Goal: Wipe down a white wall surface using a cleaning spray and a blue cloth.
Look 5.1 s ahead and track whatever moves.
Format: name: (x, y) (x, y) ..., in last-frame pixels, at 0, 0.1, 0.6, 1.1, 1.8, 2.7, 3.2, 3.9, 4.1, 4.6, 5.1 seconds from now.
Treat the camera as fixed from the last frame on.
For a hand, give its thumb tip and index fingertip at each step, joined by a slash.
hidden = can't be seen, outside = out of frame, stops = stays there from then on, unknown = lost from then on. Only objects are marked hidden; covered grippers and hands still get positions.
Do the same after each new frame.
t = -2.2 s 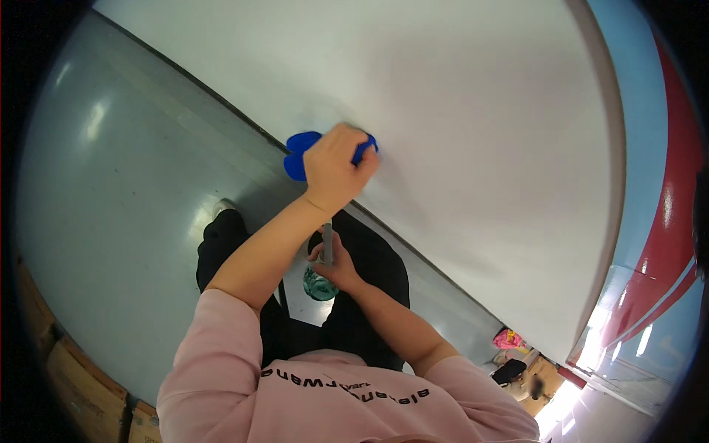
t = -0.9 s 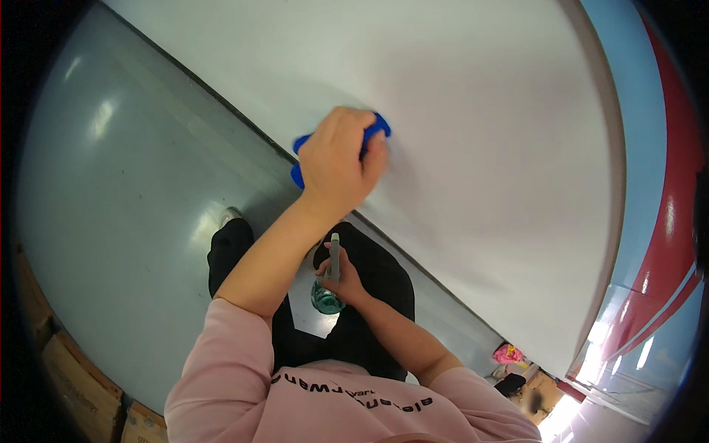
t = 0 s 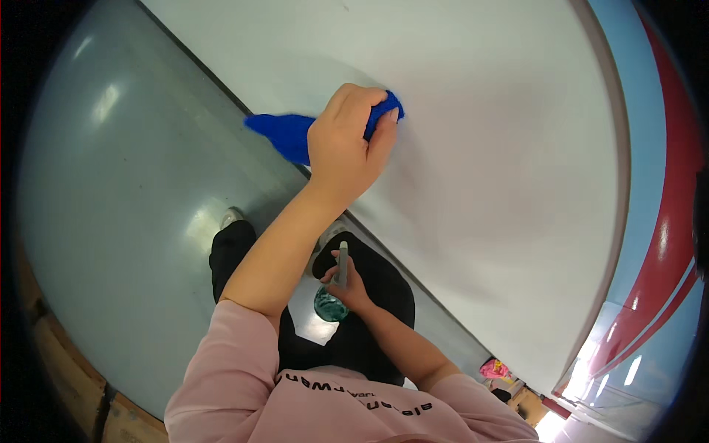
blue cloth: (316, 130) (339, 102) (298, 106) (326, 97) (296, 101) (385, 138) (417, 93) (361, 45) (410, 76) (403, 222) (413, 213)
green spray bottle: (333, 295) (330, 294) (327, 294) (330, 296) (331, 297) (326, 286) (315, 280) (314, 280) (315, 277) (313, 279) (309, 281)
left hand: (373, 101)/(365, 91) (353, 82)/(347, 73) (390, 77)/(386, 64) (364, 73)/(358, 61) (340, 70)/(333, 64) (484, 123)/(491, 104) outside unknown
right hand: (323, 288)/(331, 252) (322, 288)/(329, 251) (318, 287)/(323, 250) (319, 288)/(326, 253) (324, 290)/(328, 253) (315, 274)/(324, 239) (305, 261)/(322, 228) (300, 262)/(318, 228) stops

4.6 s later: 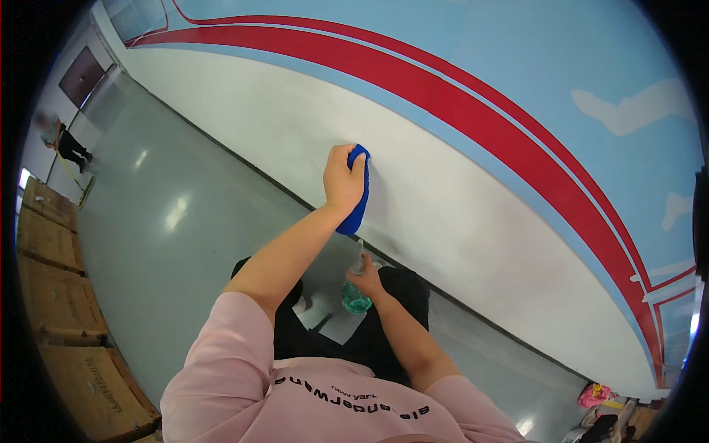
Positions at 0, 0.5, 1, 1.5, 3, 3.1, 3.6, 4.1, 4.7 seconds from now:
blue cloth: (358, 194) (354, 184) (384, 183) (408, 184) (431, 240) (417, 241) (434, 239) (437, 240) (461, 250)
green spray bottle: (357, 288) (353, 289) (352, 289) (350, 289) (345, 291) (344, 292) (340, 295) (343, 294) (349, 295)
left hand: (358, 153)/(352, 149) (353, 146)/(347, 139) (397, 143)/(392, 134) (426, 156)/(426, 146) (428, 213)/(445, 207) (416, 228)/(433, 222) (430, 230)/(444, 219) (434, 234)/(449, 225) (449, 241)/(466, 230)

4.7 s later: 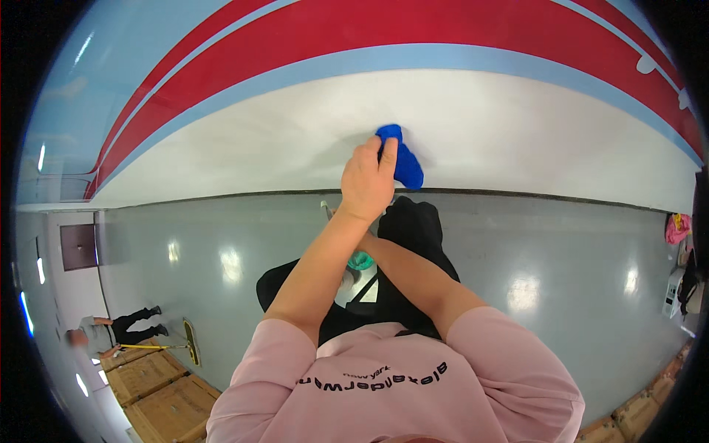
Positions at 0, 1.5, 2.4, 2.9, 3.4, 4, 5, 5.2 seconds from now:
blue cloth: (401, 158) (400, 171) (421, 152) (419, 150) (400, 117) (408, 131) (320, 144) (273, 165)
green spray bottle: (358, 255) (354, 260) (357, 259) (354, 259) (353, 250) (351, 241) (347, 242) (345, 239)
left hand: (383, 158)/(387, 136) (385, 174)/(394, 148) (407, 160)/(418, 139) (403, 160)/(414, 136) (386, 129)/(398, 106) (402, 138)/(413, 119) (295, 143)/(315, 122) (253, 164)/(259, 143)

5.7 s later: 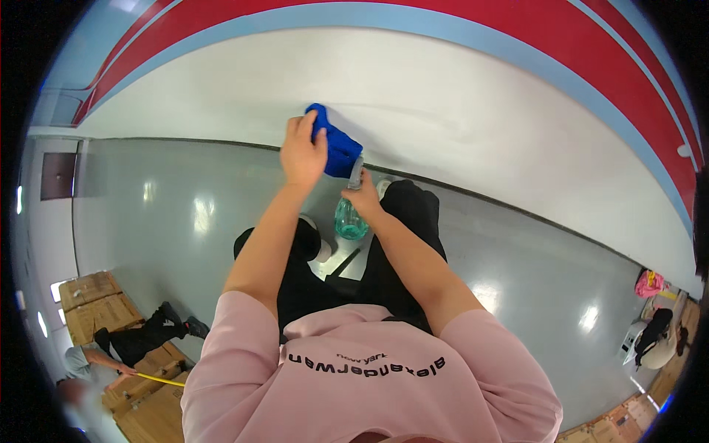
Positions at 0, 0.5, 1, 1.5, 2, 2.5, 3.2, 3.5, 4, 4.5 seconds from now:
blue cloth: (335, 143) (322, 146) (329, 133) (310, 130) (267, 118) (191, 121) (252, 105) (308, 152) (230, 95) (240, 110)
left hand: (319, 129)/(310, 112) (316, 144)/(310, 132) (317, 120)/(303, 115) (293, 111)/(280, 104) (224, 99)/(215, 98) (160, 108)/(151, 115) (239, 85)/(228, 78) (274, 127)/(267, 112) (222, 83)/(206, 81) (199, 82)/(189, 76)
right hand: (336, 192)/(355, 167) (342, 192)/(358, 169) stops

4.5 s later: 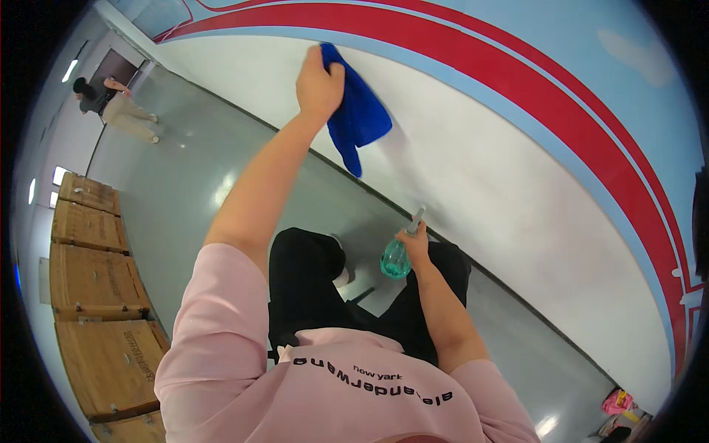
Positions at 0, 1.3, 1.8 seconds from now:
blue cloth: (353, 111) (491, 150) (480, 159)
left hand: (331, 64)/(322, 54) (507, 156)/(496, 127) (475, 145)/(461, 116)

